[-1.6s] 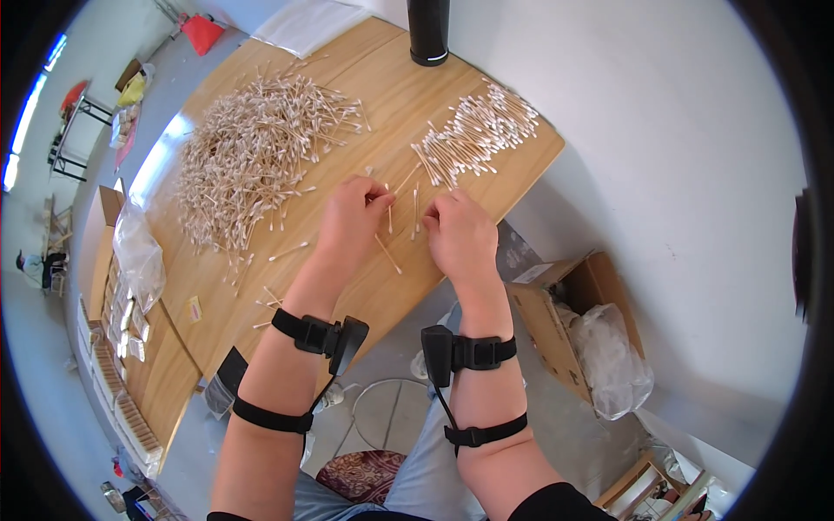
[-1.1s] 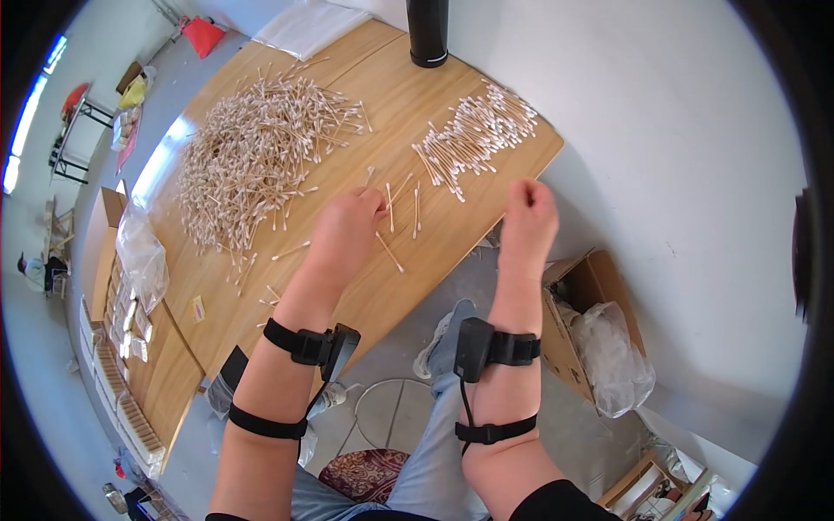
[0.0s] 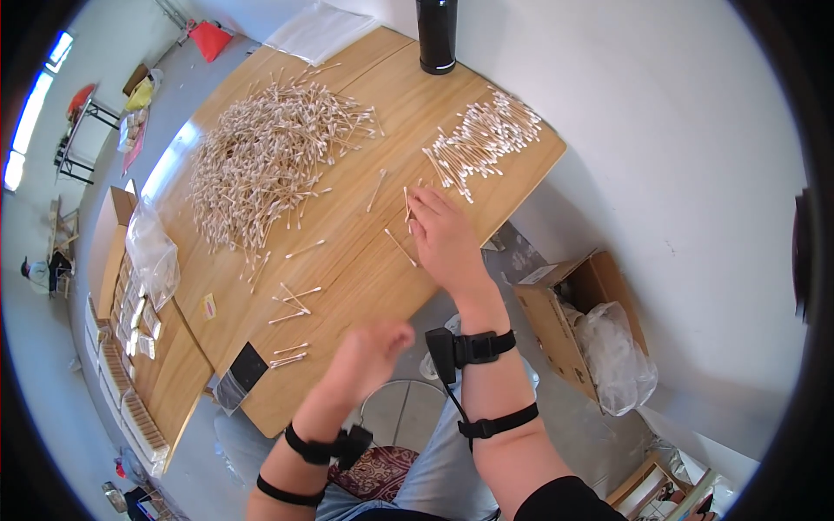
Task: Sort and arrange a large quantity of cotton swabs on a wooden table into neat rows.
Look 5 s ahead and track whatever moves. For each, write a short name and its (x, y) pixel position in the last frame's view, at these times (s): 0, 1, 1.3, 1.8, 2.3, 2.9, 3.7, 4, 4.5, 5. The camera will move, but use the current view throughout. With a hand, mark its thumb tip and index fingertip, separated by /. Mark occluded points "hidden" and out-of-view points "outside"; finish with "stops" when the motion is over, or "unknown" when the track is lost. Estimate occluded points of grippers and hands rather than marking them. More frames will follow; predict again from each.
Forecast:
few loose cotton swabs: (408, 212) (412, 200) (417, 209) (417, 209) (417, 209) (417, 209) (417, 209) (417, 209) (423, 196) hidden
left hand: (407, 341)/(405, 337) (388, 192)/(387, 177) (393, 183)/(388, 178) (378, 190)/(378, 193) (403, 347)/(397, 342) (371, 168)/(361, 174) (397, 396)/(389, 377) (400, 278)/(381, 232) (433, 223)/(408, 183) (444, 190)/(413, 158)
right hand: (417, 223)/(413, 193) (417, 220)/(430, 204) (419, 220)/(432, 204) (448, 202)/(459, 191) (475, 198)/(483, 190) (465, 194)/(473, 184) (496, 193)/(498, 186) (490, 188)/(491, 183) (484, 186)/(484, 182) (498, 119)/(514, 98)

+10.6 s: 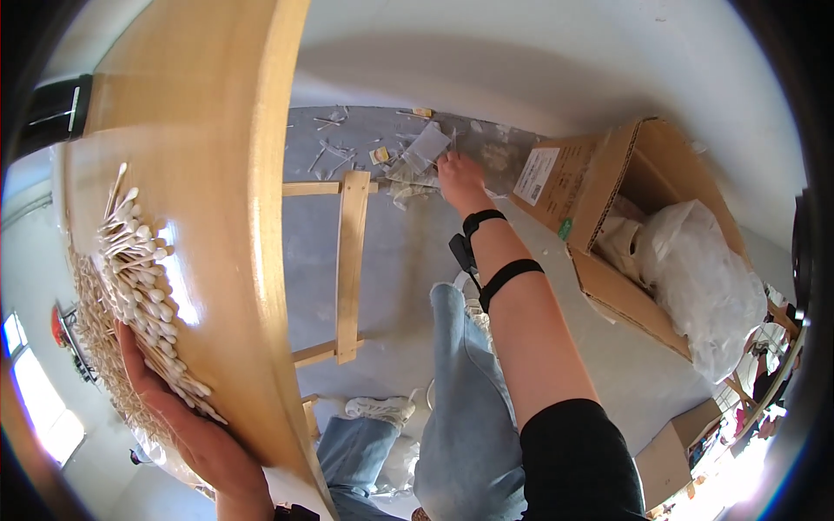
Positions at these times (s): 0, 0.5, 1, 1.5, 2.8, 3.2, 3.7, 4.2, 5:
small clear plastic packet: (426, 147) (431, 147) (441, 144) (480, 170) stops
small bunch of cotton swabs: hidden (468, 193) (448, 184) (426, 175) (443, 167) (435, 163) (403, 122) (426, 166) hidden
right hand: (446, 169)/(445, 165) (469, 204)/(466, 207) (408, 174)/(404, 170) (441, 184)/(441, 175) (452, 176)/(452, 170) (439, 175)/(440, 175) (412, 124)/(415, 121) (421, 180)/(427, 174) (135, 352)/(111, 319)

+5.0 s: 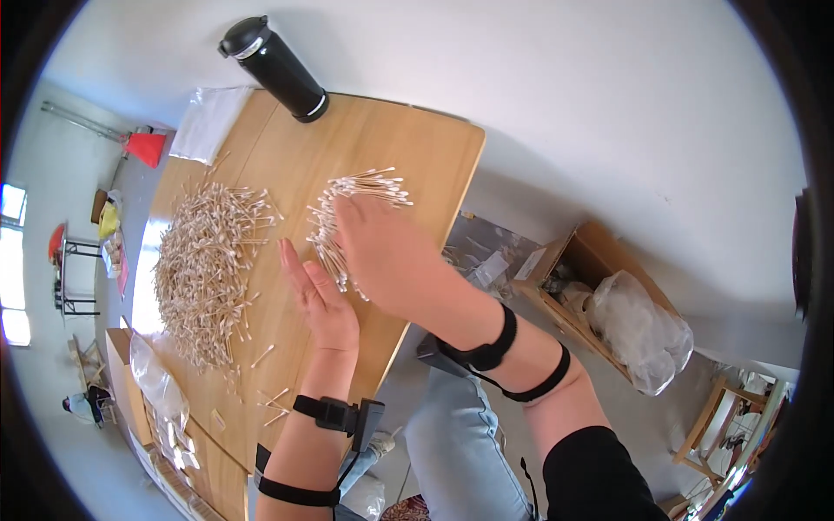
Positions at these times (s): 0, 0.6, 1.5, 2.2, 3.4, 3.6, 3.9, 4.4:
left hand: (309, 265)/(285, 244) (296, 261)/(283, 238) (273, 268)/(270, 245) (322, 262)/(293, 245) (314, 266)/(295, 242) (312, 267)/(292, 244) (295, 266)/(281, 245) (298, 273)/(272, 251)
right hand: (348, 234)/(348, 213) (475, 266)/(477, 256) (451, 265)/(448, 258) (408, 226)/(407, 228) (451, 261)/(444, 239) (387, 244)/(379, 218) (470, 236)/(474, 228) (417, 215)/(414, 211)

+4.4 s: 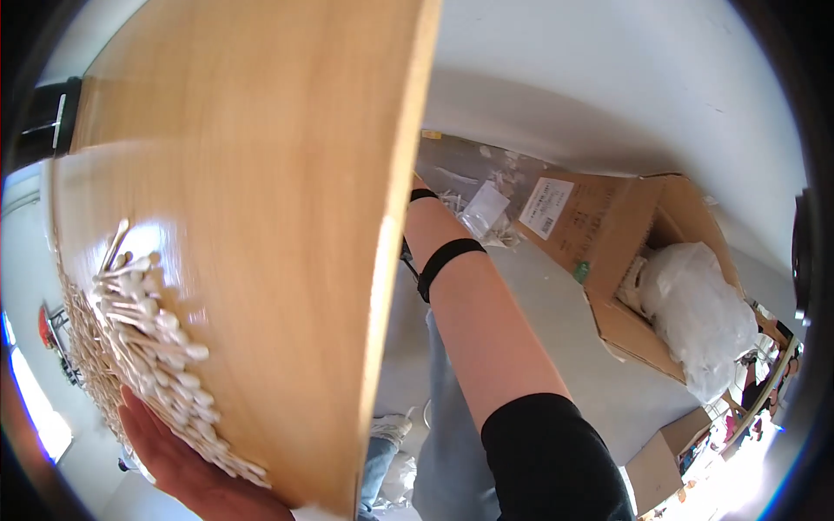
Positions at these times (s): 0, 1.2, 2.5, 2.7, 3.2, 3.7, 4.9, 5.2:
left hand: (153, 460)/(116, 413) (149, 439)/(127, 389) unknown
right hand: (317, 172)/(312, 167) (300, 185)/(303, 186) (277, 405)/(266, 369) (430, 311)/(443, 291) (348, 220)/(346, 214) (309, 176)/(310, 174) (324, 180)/(324, 180) (413, 245)/(416, 241)

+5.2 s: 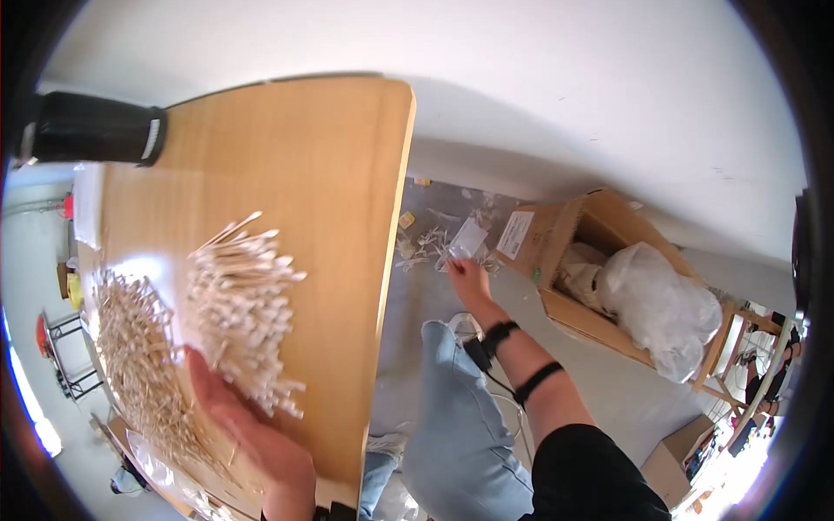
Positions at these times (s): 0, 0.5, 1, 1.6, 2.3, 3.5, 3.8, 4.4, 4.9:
red patterned seat cushion: outside outside outside (468, 495) (492, 510) (729, 247) (625, 279) (630, 286) (630, 286)
left hand: (207, 407)/(193, 357) (229, 385)/(199, 360) outside (450, 490)/(436, 475) (478, 504)/(467, 489) outside outside (308, 520)/outside (329, 491)/(275, 489)
right hand: (444, 265)/(447, 262) (356, 321)/(353, 303) (349, 374)/(353, 357) (513, 331)/(519, 286) (322, 472)/(308, 453) unknown

